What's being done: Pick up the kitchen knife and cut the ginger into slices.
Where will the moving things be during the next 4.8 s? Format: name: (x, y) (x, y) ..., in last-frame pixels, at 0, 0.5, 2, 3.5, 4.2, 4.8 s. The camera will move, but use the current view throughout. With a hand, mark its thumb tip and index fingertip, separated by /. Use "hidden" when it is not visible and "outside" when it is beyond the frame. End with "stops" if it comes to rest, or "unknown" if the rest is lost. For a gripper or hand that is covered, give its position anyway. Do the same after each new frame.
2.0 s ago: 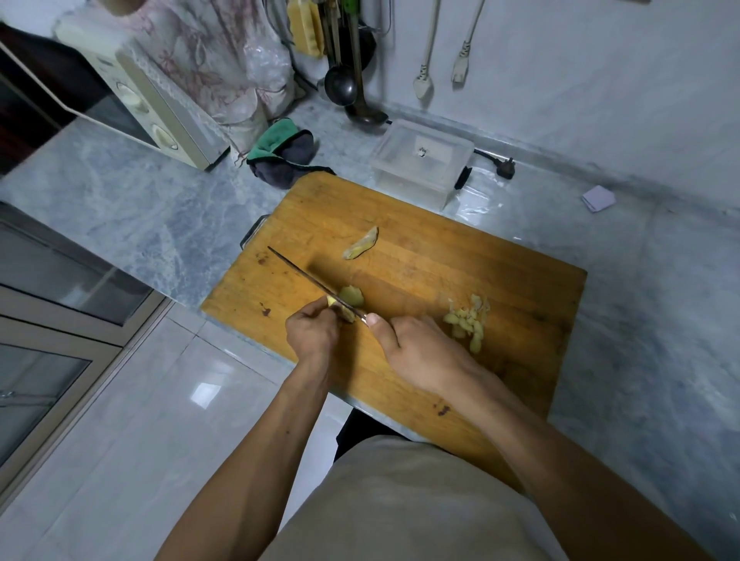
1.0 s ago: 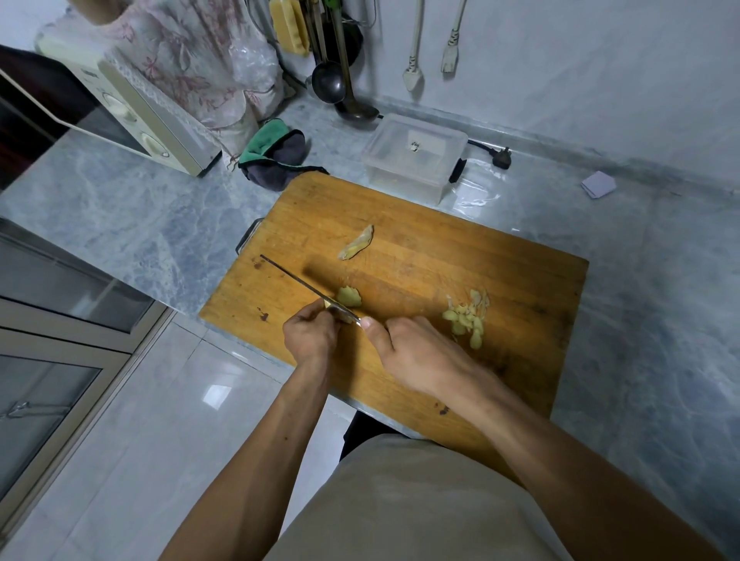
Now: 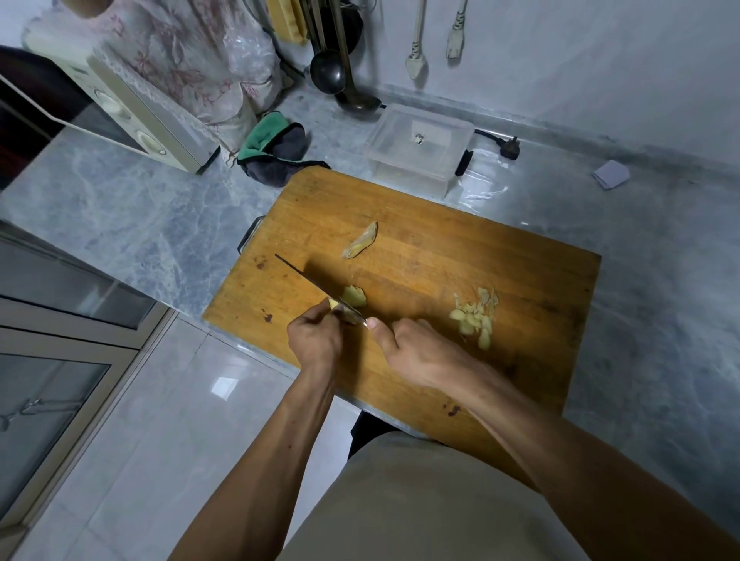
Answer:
right hand: (367, 315)/(393, 356) (373, 314)/(400, 360) (366, 318)/(396, 362) (373, 324)/(400, 366) (372, 329)/(398, 366) (365, 326)/(390, 367)

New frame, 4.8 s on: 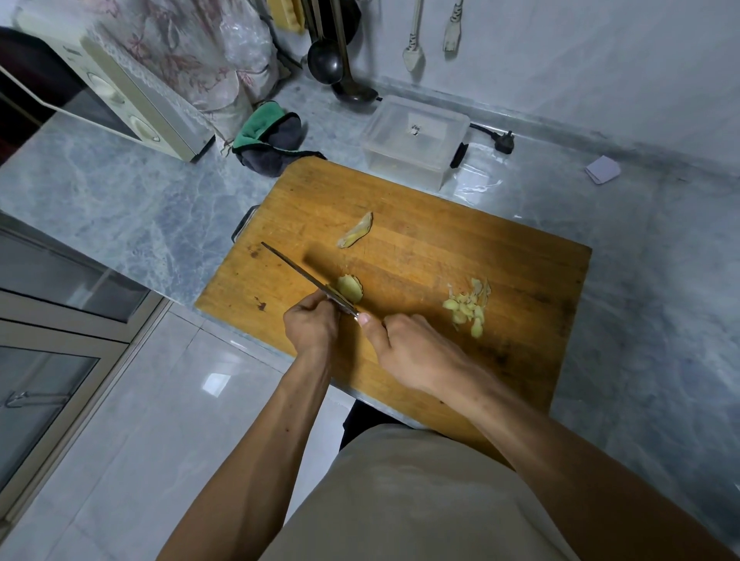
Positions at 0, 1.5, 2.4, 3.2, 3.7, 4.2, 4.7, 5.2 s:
kitchen knife with patterned dark blade: (318, 285) (366, 289) (390, 276) (350, 269) (330, 298) (328, 295) (326, 292) (325, 289)
thin ginger slice: hidden (375, 267) (291, 238) (356, 283) hidden hidden hidden hidden
left hand: (330, 305)/(338, 294) (296, 271)/(293, 257) (308, 232)/(308, 236) (334, 297)/(330, 301) (323, 315)/(334, 304) (327, 311)/(331, 295) stops
right hand: (360, 311)/(384, 354) (398, 326)/(428, 316) (421, 319)/(451, 327) (399, 300)/(423, 340) (378, 326)/(411, 359) (377, 321)/(410, 357) (373, 320)/(403, 355) (368, 315)/(392, 351)

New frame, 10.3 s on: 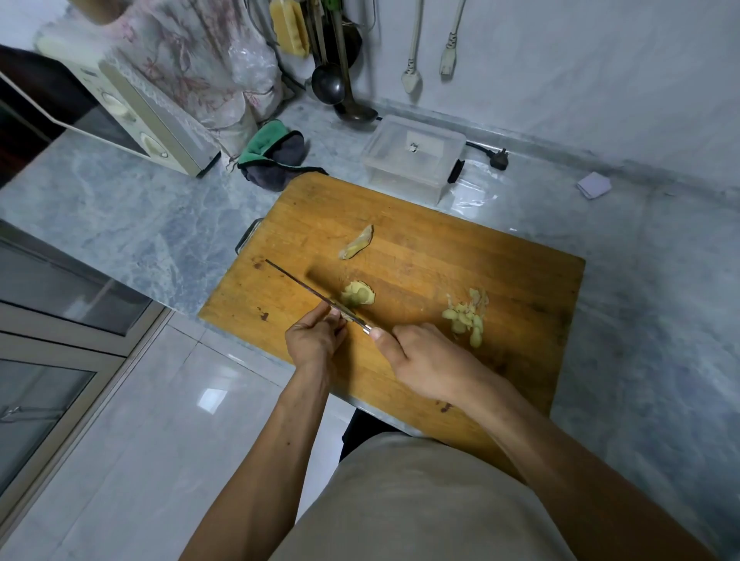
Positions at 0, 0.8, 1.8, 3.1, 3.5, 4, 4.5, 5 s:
right hand: (371, 325)/(397, 361) (367, 324)/(395, 360) (368, 324)/(392, 361) (362, 322)/(380, 354) (357, 315)/(372, 346) (369, 314)/(390, 361) (372, 324)/(401, 367) (372, 327)/(397, 365)

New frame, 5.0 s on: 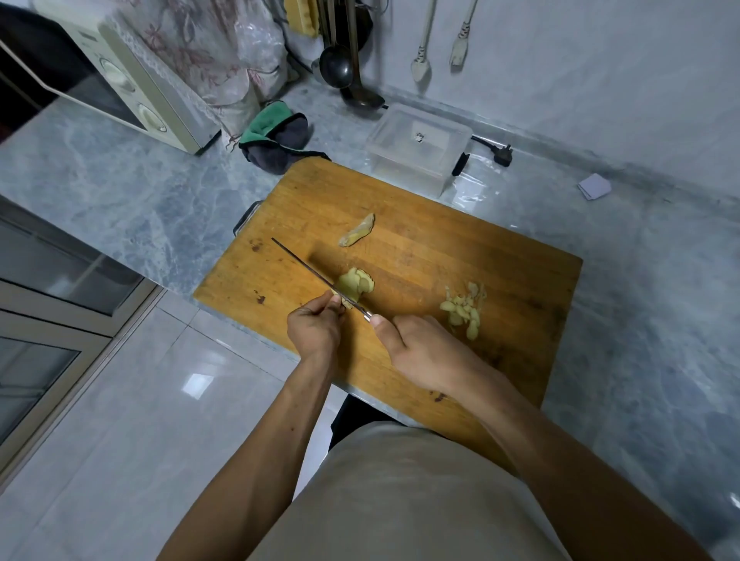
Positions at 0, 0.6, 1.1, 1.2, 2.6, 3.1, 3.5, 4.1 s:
right hand: (373, 313)/(396, 352) (377, 316)/(398, 358) (377, 315)/(398, 359) (376, 317)/(396, 360) (374, 315)/(395, 359) (371, 313)/(387, 355) (366, 312)/(383, 354) (358, 306)/(371, 343)

